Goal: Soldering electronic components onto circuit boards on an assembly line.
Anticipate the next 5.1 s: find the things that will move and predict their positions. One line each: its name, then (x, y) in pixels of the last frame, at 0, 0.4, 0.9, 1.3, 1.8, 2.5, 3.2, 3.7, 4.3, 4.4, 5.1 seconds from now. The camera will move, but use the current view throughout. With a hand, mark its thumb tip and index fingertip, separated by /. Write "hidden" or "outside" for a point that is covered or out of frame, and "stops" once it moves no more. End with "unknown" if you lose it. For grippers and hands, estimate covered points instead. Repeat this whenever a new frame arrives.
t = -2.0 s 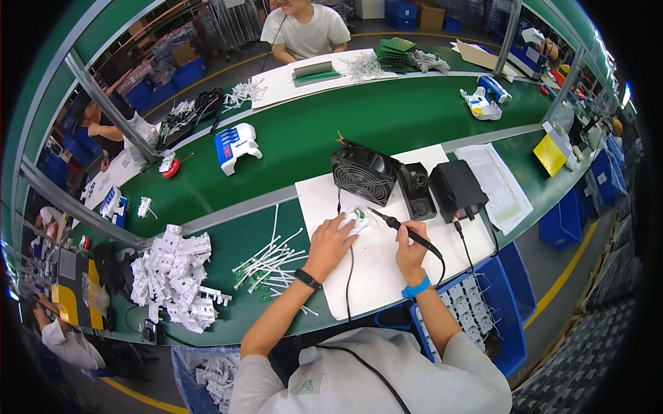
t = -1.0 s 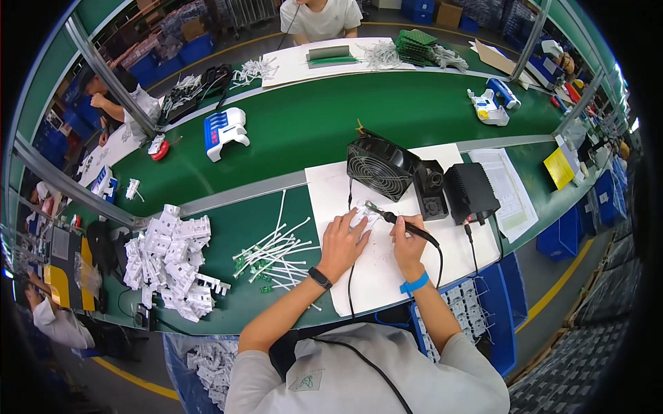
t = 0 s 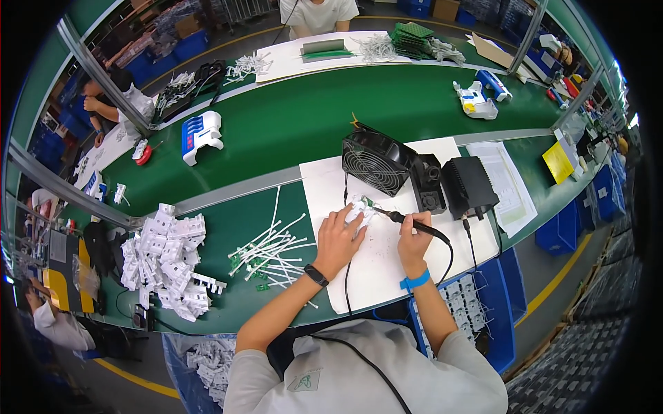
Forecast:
black soldering iron: (408, 221) (422, 219) (445, 181) (440, 180) (433, 176) stops
white plastic housing with wired board: (361, 212) (362, 212) (364, 219) (343, 206) (150, 183) stops
white plastic housing: hidden hidden hidden hidden hidden (204, 194) (225, 233) (243, 252) (261, 253) (262, 254) (290, 222)
small green circuit board with white wire: hidden hidden hidden hidden hidden (238, 235) (245, 217) (256, 236) (274, 237) (277, 239) (307, 220)
right hand: (404, 215)/(406, 218) (427, 213)/(426, 218) (439, 174)/(441, 177) (429, 182)/(437, 177) (346, 258)/(340, 247) (242, 238)/(240, 234) (255, 212)/(256, 209) (259, 236)/(261, 233) (276, 238)/(276, 234) (281, 240)/(280, 236) (312, 218)/(309, 214)

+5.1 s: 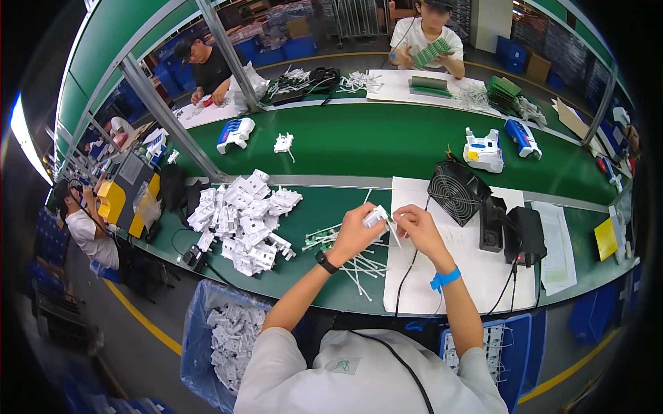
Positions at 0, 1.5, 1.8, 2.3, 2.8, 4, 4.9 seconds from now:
black soldering iron: (498, 215) (515, 230) (492, 251) (475, 247) (472, 245) (471, 252) (476, 249)
white plastic housing: (375, 217) (437, 229) (438, 230) (433, 231) (433, 231) (430, 232) (440, 227)
small green circuit board with white wire: (390, 220) (444, 230) (443, 228) (439, 230) (438, 231) (436, 236) (443, 219)
left hand: (384, 220)/(378, 215) (441, 234)/(440, 215) (436, 238)/(437, 215) (426, 243)/(437, 230) (426, 243)/(437, 229) (423, 242)/(437, 230) (436, 235)/(437, 217)
right hand: (395, 219)/(392, 217) (516, 228)/(516, 230) (492, 249)/(492, 249) (471, 246)/(473, 244) (467, 242)/(468, 241) (465, 248)/(468, 249) (470, 248)/(475, 247)

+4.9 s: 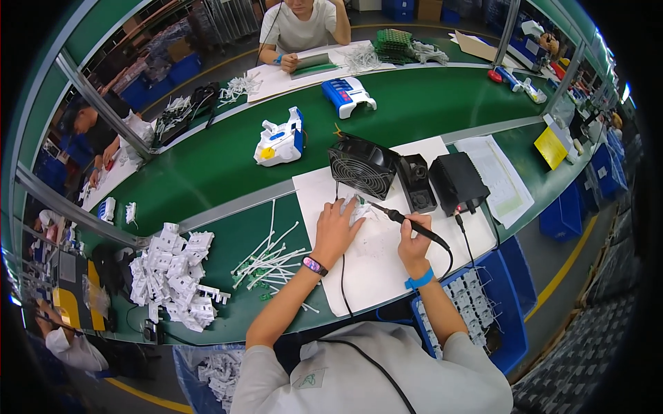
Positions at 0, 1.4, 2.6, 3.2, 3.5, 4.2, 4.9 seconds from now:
black soldering iron: (406, 220) (393, 210) (402, 214) (458, 204) (437, 180) (439, 188) (432, 179)
white plastic housing: (359, 209) (357, 211) (358, 210) (356, 209) (359, 211) (335, 202) (351, 208)
small green circuit board with white wire: (360, 200) (363, 200) (363, 199) (360, 201) (365, 202) (339, 195) (355, 203)
left hand: (359, 218)/(353, 200) (357, 229)/(354, 213) (357, 229)/(354, 213) (357, 230)/(354, 214) (357, 230)/(355, 215) (346, 227)/(344, 212) (348, 225)/(339, 200)
right hand: (400, 219)/(406, 216) (391, 205)/(394, 208) (397, 210)/(400, 212) (458, 199)/(457, 199) (428, 178)/(430, 177) (414, 178)/(429, 165) (410, 187)/(417, 187)

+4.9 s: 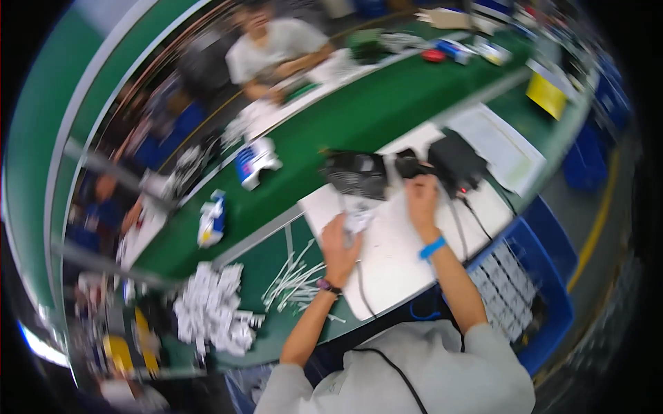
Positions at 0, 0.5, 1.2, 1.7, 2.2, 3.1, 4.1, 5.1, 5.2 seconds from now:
black soldering iron: (416, 169) (412, 170) (409, 170) (407, 170) stops
white plastic housing: (357, 217) (256, 239) (151, 299) stops
small green circuit board with white wire: (360, 211) (258, 237) (152, 301) stops
white plastic housing: hidden hidden hidden (233, 277) (226, 268) (251, 316) (262, 287) (278, 292) (280, 292)
small green circuit board with white wire: hidden hidden hidden hidden hidden (261, 290) (271, 269) (285, 277) (286, 279)
left hand: (353, 235)/(338, 214) (287, 232)/(268, 214) (281, 229)/(258, 217) (244, 273)/(221, 271) (235, 268)/(213, 256) (227, 323)/(245, 310) (261, 291)/(253, 284) (280, 296)/(268, 285) (282, 296)/(269, 285)
right hand: (404, 181)/(410, 180) (407, 178)/(417, 167) (406, 181)/(419, 164) (409, 184)/(417, 175) (291, 289)/(281, 277) (260, 289)/(260, 286) (275, 266)/(276, 266) (287, 277)/(287, 278) (289, 278)/(289, 279)

